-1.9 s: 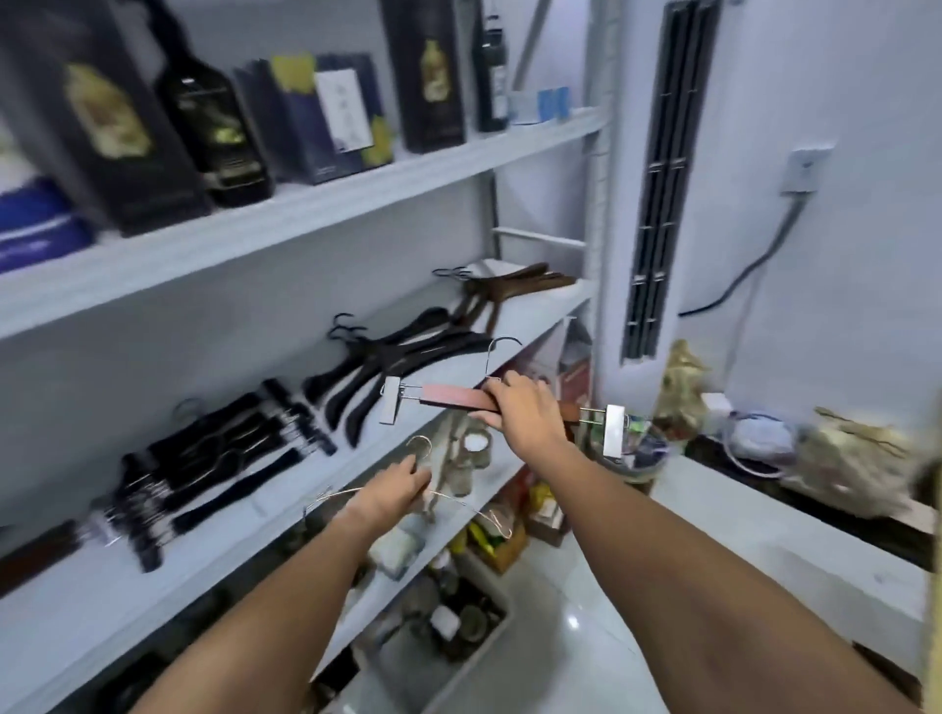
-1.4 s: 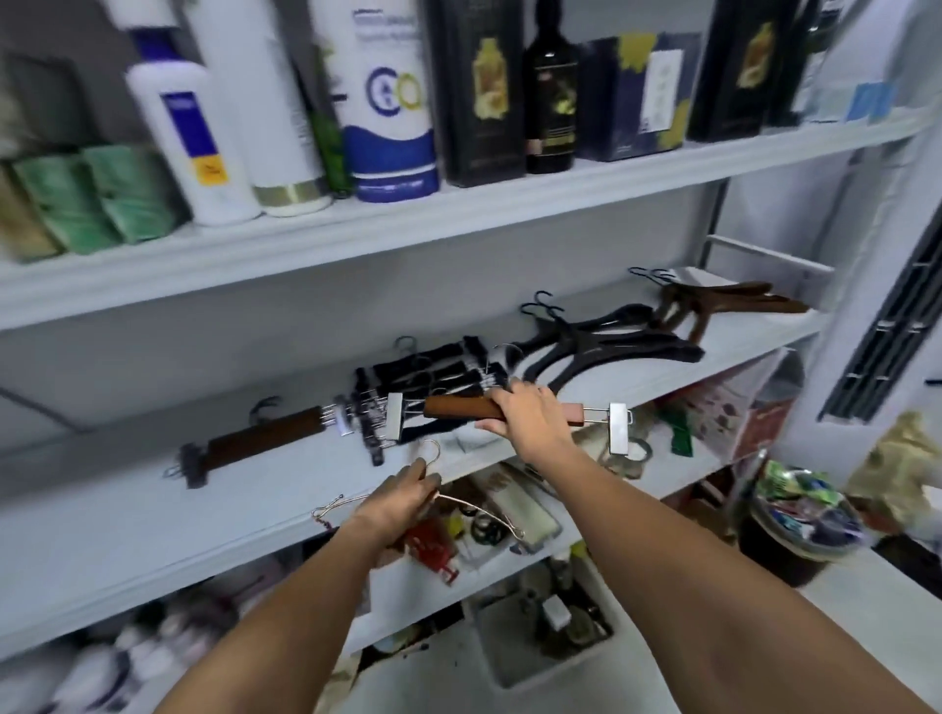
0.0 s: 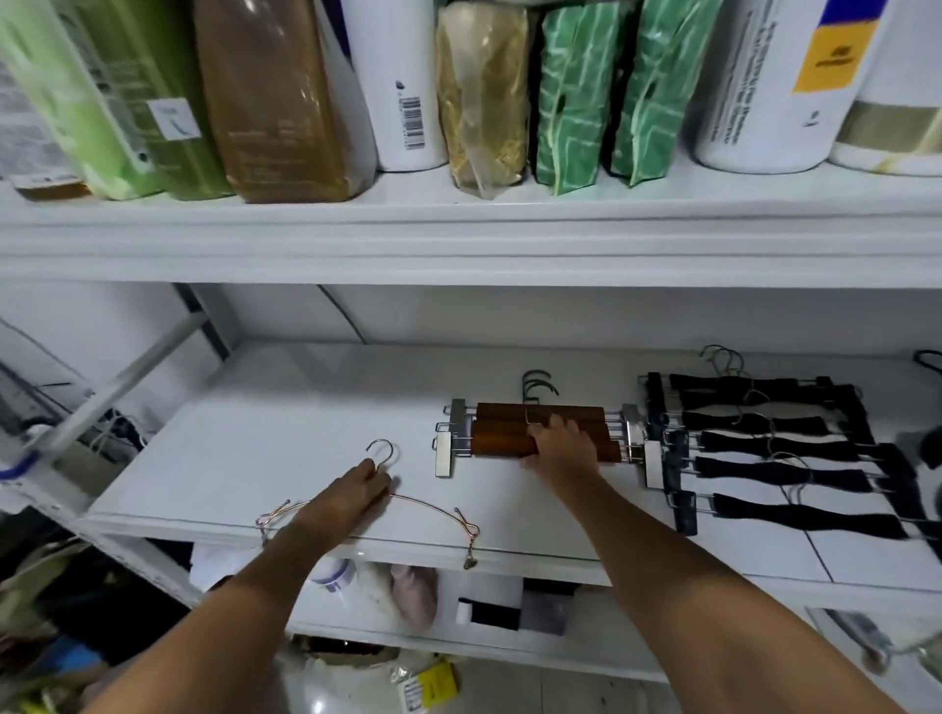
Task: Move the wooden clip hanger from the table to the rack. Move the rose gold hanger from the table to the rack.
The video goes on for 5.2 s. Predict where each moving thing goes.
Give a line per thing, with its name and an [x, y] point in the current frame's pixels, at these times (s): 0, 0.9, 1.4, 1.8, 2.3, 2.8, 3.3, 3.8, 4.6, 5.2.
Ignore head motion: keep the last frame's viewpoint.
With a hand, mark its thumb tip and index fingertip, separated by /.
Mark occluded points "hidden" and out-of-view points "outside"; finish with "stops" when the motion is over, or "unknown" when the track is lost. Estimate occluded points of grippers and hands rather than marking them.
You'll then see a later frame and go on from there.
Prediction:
wooden clip hanger: [546, 449] [539, 460] [529, 458] stops
rose gold wire hanger: [371, 490] [333, 474] [233, 445] [227, 397] [238, 381] [280, 398] [293, 410] [297, 404] [279, 413] hidden
left hand: [385, 489]/[383, 476] [349, 475]/[348, 472] [257, 448]/[263, 447] [252, 405]/[257, 392] [256, 388]/[263, 378] [247, 453]/[254, 454] [274, 437]/[278, 406] [288, 426]/[288, 399] [426, 426]/[446, 394] outside
right hand: [522, 455]/[530, 424] [451, 425]/[452, 409] [358, 399]/[362, 396] [307, 420]/[314, 397] [295, 409]/[305, 390] [334, 406]/[333, 410] [346, 413]/[343, 408] [354, 407]/[348, 401] [459, 430]/[487, 406] outside

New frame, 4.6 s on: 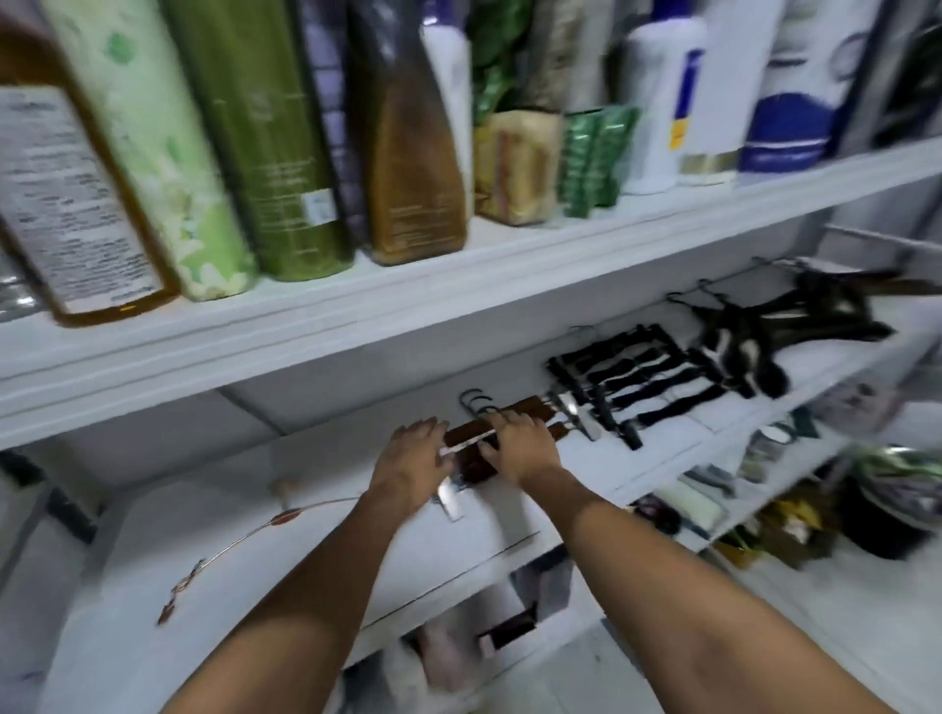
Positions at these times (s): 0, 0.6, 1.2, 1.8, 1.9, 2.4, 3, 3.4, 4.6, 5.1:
left hand: [449, 454]/[446, 421] outside outside outside outside outside outside outside outside outside
right hand: [480, 442]/[486, 416] outside outside unknown

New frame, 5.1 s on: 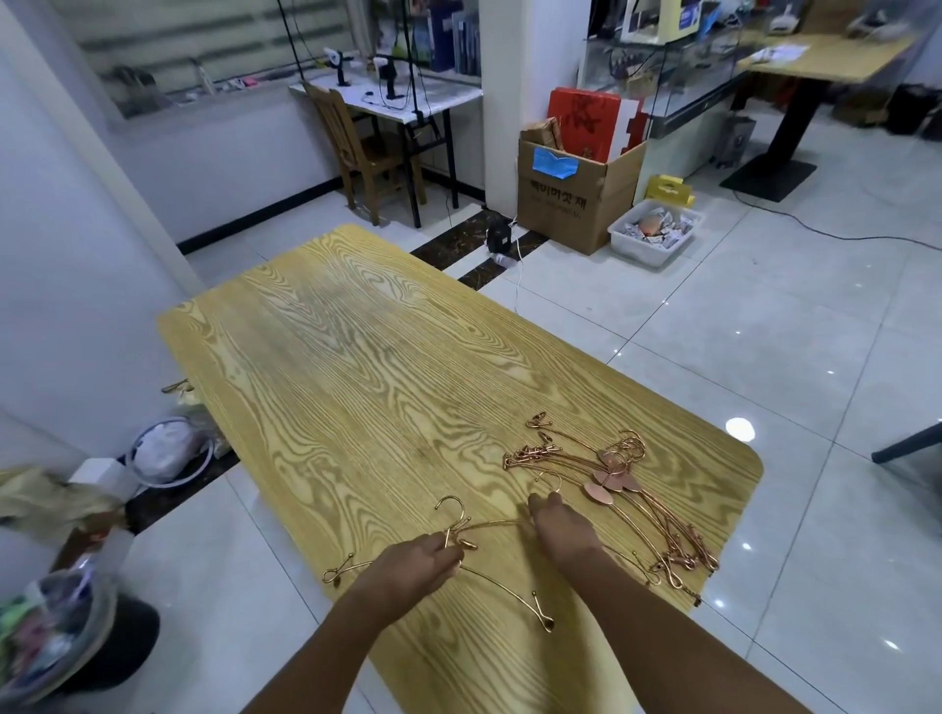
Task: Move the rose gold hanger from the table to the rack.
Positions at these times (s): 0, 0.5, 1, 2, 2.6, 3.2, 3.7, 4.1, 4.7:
rose gold wire hanger: [440, 559] [392, 548] [132, 579] hidden hidden hidden hidden hidden hidden
rose gold wire hanger: [542, 520] [542, 465] [400, 407] hidden hidden hidden hidden hidden hidden
left hand: [455, 579]/[452, 570] [409, 539]/[409, 549] [142, 592]/[154, 566] unknown
right hand: [553, 524]/[538, 502] [538, 468]/[538, 450] [382, 417]/[387, 392] unknown

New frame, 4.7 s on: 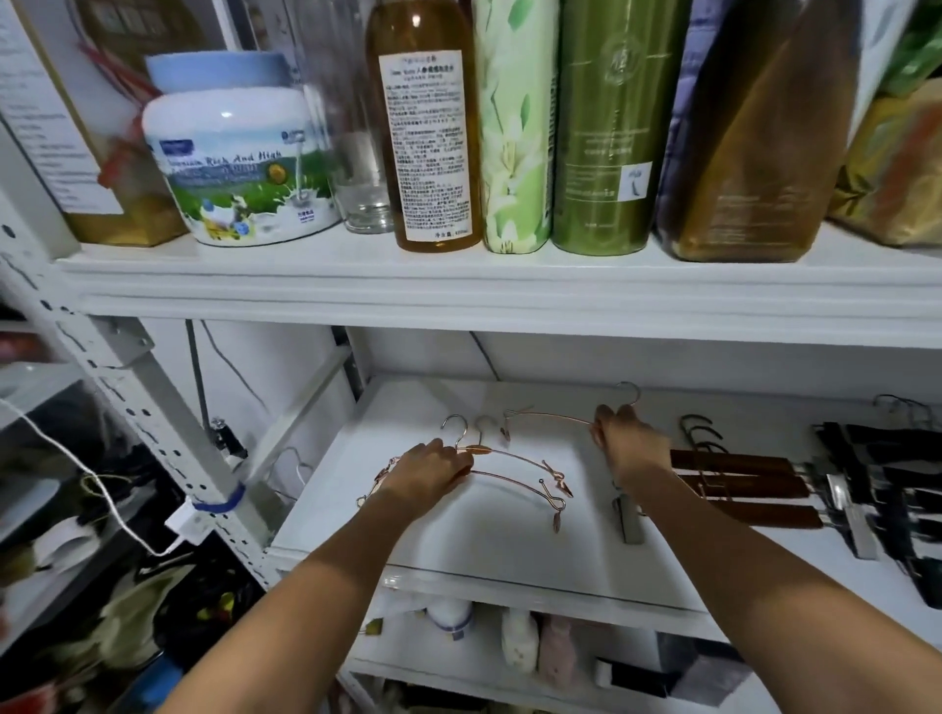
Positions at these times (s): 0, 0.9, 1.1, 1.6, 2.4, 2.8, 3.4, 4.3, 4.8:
rose gold wire hanger: [450, 468] [463, 404] [447, 393] [440, 463] [451, 467] [463, 459] [480, 453] [468, 449] [468, 449]
rose gold wire hanger: [618, 427] [610, 398] [606, 404] [585, 411] [604, 430] [593, 424] [571, 431] [506, 379] [500, 394]
left hand: [468, 462]/[467, 457] [481, 407]/[480, 403] [462, 405]/[464, 397] [436, 460]/[438, 473] [444, 483]/[457, 464] [475, 463]/[480, 448] [481, 481]/[481, 445] [489, 409]/[502, 412] [505, 426]/[513, 420]
right hand: [608, 470]/[614, 449] [603, 392]/[618, 398] [604, 399]/[619, 405] [584, 406]/[598, 410] [600, 428]/[617, 431] [592, 451]/[603, 448] [573, 429]/[581, 427] [539, 423]/[542, 415] [508, 390]/[508, 369]

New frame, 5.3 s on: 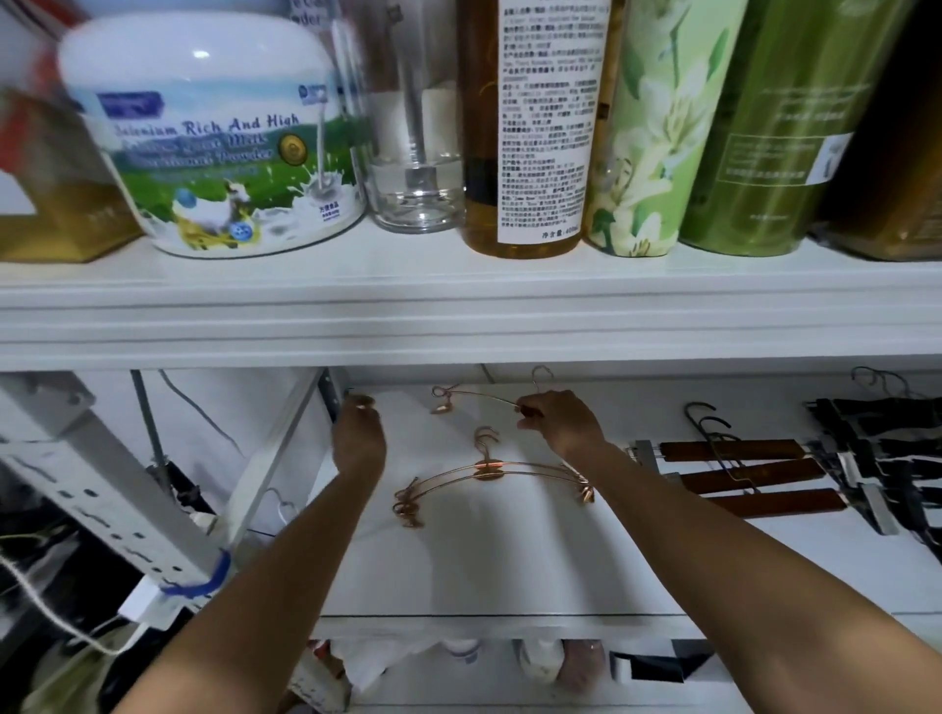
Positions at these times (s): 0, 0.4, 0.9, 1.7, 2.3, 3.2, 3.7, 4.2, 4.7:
rose gold wire hanger: [537, 409] [482, 455] [480, 461] [498, 476] hidden hidden hidden hidden hidden
left hand: [365, 412]/[376, 401] [429, 458]/[435, 434] [428, 484]/[436, 469] [785, 482]/[786, 450] outside unknown
right hand: [520, 423]/[517, 413] [485, 466]/[479, 463] [482, 469]/[484, 448] [863, 499]/[879, 474] unknown

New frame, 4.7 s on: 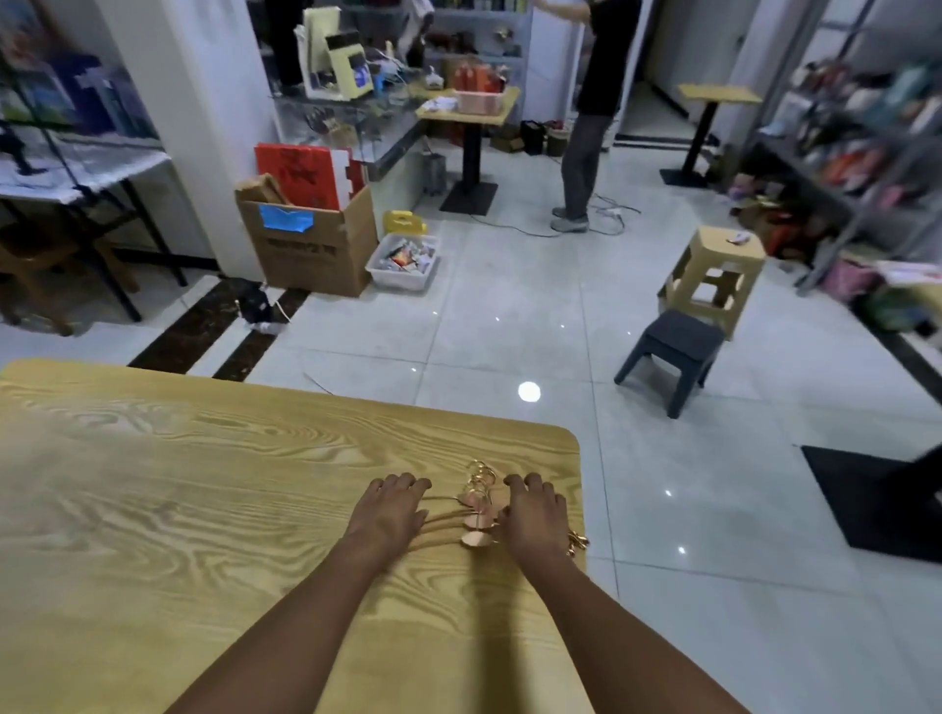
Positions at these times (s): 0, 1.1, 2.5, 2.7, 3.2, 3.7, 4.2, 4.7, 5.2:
rose gold wire hanger: [477, 539] [442, 522] [341, 511] [340, 519] [263, 529] outside outside [300, 625] [337, 585]
rose gold wire hanger: [478, 521] [478, 521] [468, 549] [470, 537] [469, 485] [452, 520] [471, 591] [496, 575] [478, 557]
left hand: [426, 502]/[431, 472] [477, 527]/[482, 503] [369, 516]/[361, 523] [363, 522]/[351, 531] [310, 508]/[278, 525] [270, 657]/[229, 687] [270, 691]/outside [339, 602]/[311, 618] [368, 570]/[343, 581]
right hand: [501, 506]/[508, 476] [519, 518]/[518, 488] [479, 601]/[474, 568] [475, 540]/[465, 521] [464, 499]/[448, 471] [433, 525]/[417, 501] [454, 594]/[457, 580] [501, 597]/[486, 564] [481, 569]/[469, 538]

